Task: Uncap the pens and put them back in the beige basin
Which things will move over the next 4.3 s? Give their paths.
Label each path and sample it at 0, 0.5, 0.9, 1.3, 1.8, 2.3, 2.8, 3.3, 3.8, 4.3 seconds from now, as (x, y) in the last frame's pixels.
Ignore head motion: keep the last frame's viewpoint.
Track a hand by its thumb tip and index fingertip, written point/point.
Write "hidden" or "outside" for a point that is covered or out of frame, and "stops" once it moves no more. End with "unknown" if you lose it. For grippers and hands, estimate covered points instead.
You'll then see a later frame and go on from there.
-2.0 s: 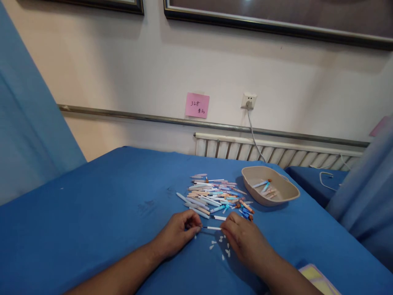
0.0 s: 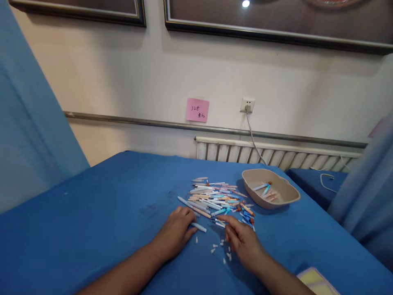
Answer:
white pen refill: (221, 225) (220, 226) (220, 226) (219, 231) (219, 231) (220, 229) (220, 226) (221, 227) (221, 227) (211, 210)
pale blue pen barrel: (197, 226) (196, 222) (195, 223) (195, 218) (195, 219) (203, 239) (200, 226) (202, 237) (211, 236) (205, 219)
left hand: (195, 230)/(198, 225) (200, 228)/(200, 226) (200, 228)/(200, 226) (201, 219)/(197, 220) (200, 221)/(197, 221) (209, 244)/(206, 241) (207, 231)/(203, 229) (209, 243)/(206, 240) (212, 243)/(212, 246) (207, 226)/(205, 228)
right hand: (226, 227)/(217, 218) (226, 229)/(217, 220) (225, 230)/(216, 221) (224, 234)/(213, 226) (224, 235)/(213, 229) (219, 243)/(215, 241) (226, 227)/(225, 234) (218, 237)/(221, 255) (233, 218)/(227, 238) (249, 228)/(247, 228)

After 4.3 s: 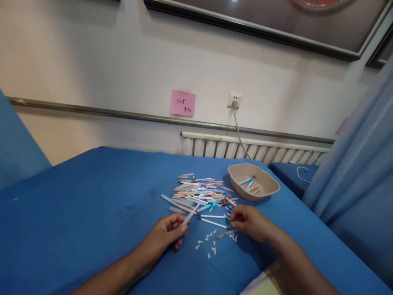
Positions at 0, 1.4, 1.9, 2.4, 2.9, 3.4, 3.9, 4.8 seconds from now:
white pen refill: (196, 208) (202, 223) (202, 223) (203, 227) hidden hidden hidden (200, 239)
pale blue pen barrel: (188, 219) (184, 229) (184, 229) (185, 231) (185, 237) (192, 237) (188, 244) (183, 244)
clear patterned pen top: (227, 234) (217, 218) (216, 218) (214, 225) (210, 231) (212, 232) (211, 236) hidden
left hand: (191, 226)/(189, 228) (191, 230)/(195, 228) (191, 231)/(194, 229) (191, 233)/(195, 232) (194, 239)/(197, 238) (194, 238)/(197, 242) (197, 248)/(202, 246) (195, 246)/(197, 249)
right hand: (233, 224)/(232, 224) (222, 218)/(219, 220) (223, 218)/(219, 220) (220, 223)/(217, 226) (215, 235)/(212, 234) (213, 237)/(213, 238) (213, 240)/(211, 240) (211, 239)/(211, 242)

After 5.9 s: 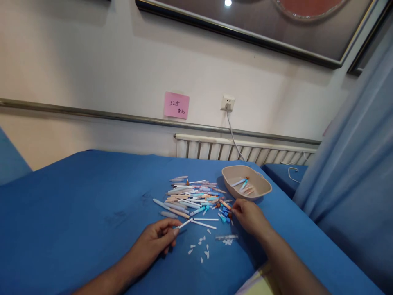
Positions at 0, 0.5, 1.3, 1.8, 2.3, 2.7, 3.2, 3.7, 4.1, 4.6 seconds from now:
white pen refill: (185, 223) (186, 224) (188, 231) hidden hidden hidden hidden hidden hidden hidden
pale blue pen barrel: (176, 229) (177, 230) (175, 238) (176, 249) (177, 254) (177, 253) (178, 255) (178, 253) (178, 252) (184, 253)
orange pen top: (225, 205) (222, 206) (200, 229) (188, 244) (191, 248) (191, 247) (190, 251) (193, 248) stops
left hand: (182, 229)/(183, 227) (182, 231)/(183, 230) (185, 239)/(187, 238) (187, 252)/(191, 249) (188, 255)/(191, 255) (187, 256)/(190, 256) (189, 258)/(192, 257) (187, 258)/(191, 258) (188, 253)/(190, 259) (187, 253)/(188, 260)
right hand: (234, 210)/(234, 213) (229, 210)/(225, 209) (213, 227)/(208, 230) (205, 241)/(198, 245) (202, 246)/(204, 252) (202, 247)/(205, 252) (201, 250)/(205, 254) (201, 255)/(201, 245) (199, 253)/(202, 253) (198, 257)/(199, 252)

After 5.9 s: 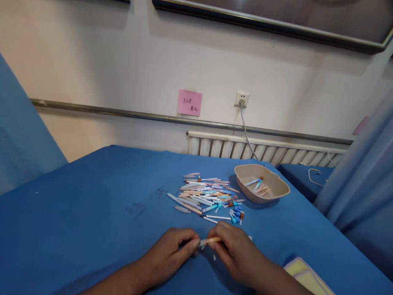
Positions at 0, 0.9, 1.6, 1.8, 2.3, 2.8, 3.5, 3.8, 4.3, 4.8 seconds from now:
pale blue pen barrel: (200, 243) (193, 238) (191, 230) (188, 229) (189, 236) (189, 237) (191, 238) (190, 239) (193, 236) (193, 239)
orange pen top: (213, 239) (215, 237) (204, 226) (202, 224) (204, 230) (204, 231) (204, 233) (204, 235) (204, 230) (205, 235)
brown pen end plug: hidden hidden hidden hidden (223, 222) (223, 221) (220, 226) (218, 230) (220, 221) (218, 228)
left hand: (202, 245)/(202, 253) (200, 243)/(202, 242) (197, 234)/(199, 236) (196, 233)/(198, 234) (199, 237)/(200, 243) (200, 238)/(199, 246) (199, 238)/(197, 251) (199, 240)/(197, 253) (200, 237)/(199, 250) (201, 240)/(199, 254)
right hand: (213, 246)/(210, 248) (214, 243)/(212, 242) (243, 212)/(243, 212) (240, 220)/(239, 217) (224, 220)/(223, 215) (223, 222)/(225, 218) (217, 232)/(222, 227) (216, 231)/(222, 231) (223, 223)/(219, 215) (221, 223)/(226, 232)

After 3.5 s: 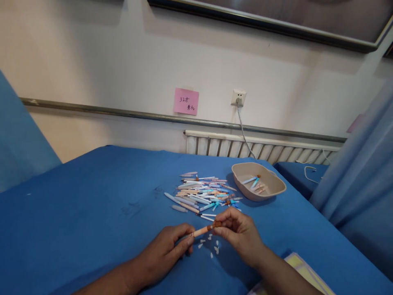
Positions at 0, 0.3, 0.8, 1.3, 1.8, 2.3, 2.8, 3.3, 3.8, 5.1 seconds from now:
pale blue pen barrel: (188, 237) (187, 239) (190, 235) (190, 239) (191, 242) (191, 238) (189, 242) (190, 235) (226, 181) hidden
orange pen top: (201, 232) (201, 234) (201, 228) (201, 234) (203, 238) (202, 232) (201, 237) (199, 228) (238, 176) hidden
brown pen end plug: (217, 225) (215, 229) (217, 219) (214, 227) (217, 231) (215, 224) (214, 229) (212, 217) (248, 170) hidden
left hand: (196, 238)/(194, 250) (196, 239)/(194, 252) (197, 236)/(195, 249) (197, 239)/(196, 253) (199, 244)/(197, 257) (198, 239)/(197, 253) (199, 243)/(199, 254) (198, 234)/(198, 242) (235, 181)/(231, 183) (256, 173)/(253, 170)
right hand: (213, 231)/(218, 226) (213, 230)/(219, 230) (220, 222)/(216, 214) (218, 222)/(223, 231) (218, 223)/(231, 239) (221, 220)/(218, 218) (216, 223)/(219, 233) (230, 204)/(218, 215) (215, 209)/(213, 218) (215, 225)/(211, 220)

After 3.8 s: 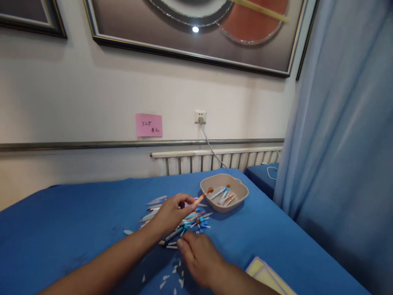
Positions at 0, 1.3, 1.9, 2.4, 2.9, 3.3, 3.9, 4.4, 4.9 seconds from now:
orange pen top: (199, 200) hidden (227, 200) (227, 200) (227, 200) (227, 200) hidden hidden hidden
brown pen end plug: (210, 190) hidden (232, 194) (232, 194) (232, 194) (232, 194) hidden hidden hidden
white pen refill: (182, 252) (182, 252) (182, 252) (182, 255) (181, 263) (183, 265) (183, 256) (179, 256) (180, 258)
left hand: (197, 205)/(196, 207) (227, 188)/(224, 185) (155, 247)/(154, 254) (151, 257)/(161, 249) (148, 264)/(155, 259) (151, 262)/(158, 255) (152, 254)/(154, 258) (157, 258)/(157, 252) (159, 263)/(160, 257)
right hand: (180, 242)/(180, 252) (179, 262)/(177, 257) (200, 223)/(200, 229) (191, 258)/(186, 258) (190, 266)/(187, 266) (192, 269)/(190, 270) (190, 264)/(188, 268) (187, 259)/(186, 267) (188, 261)/(186, 267)

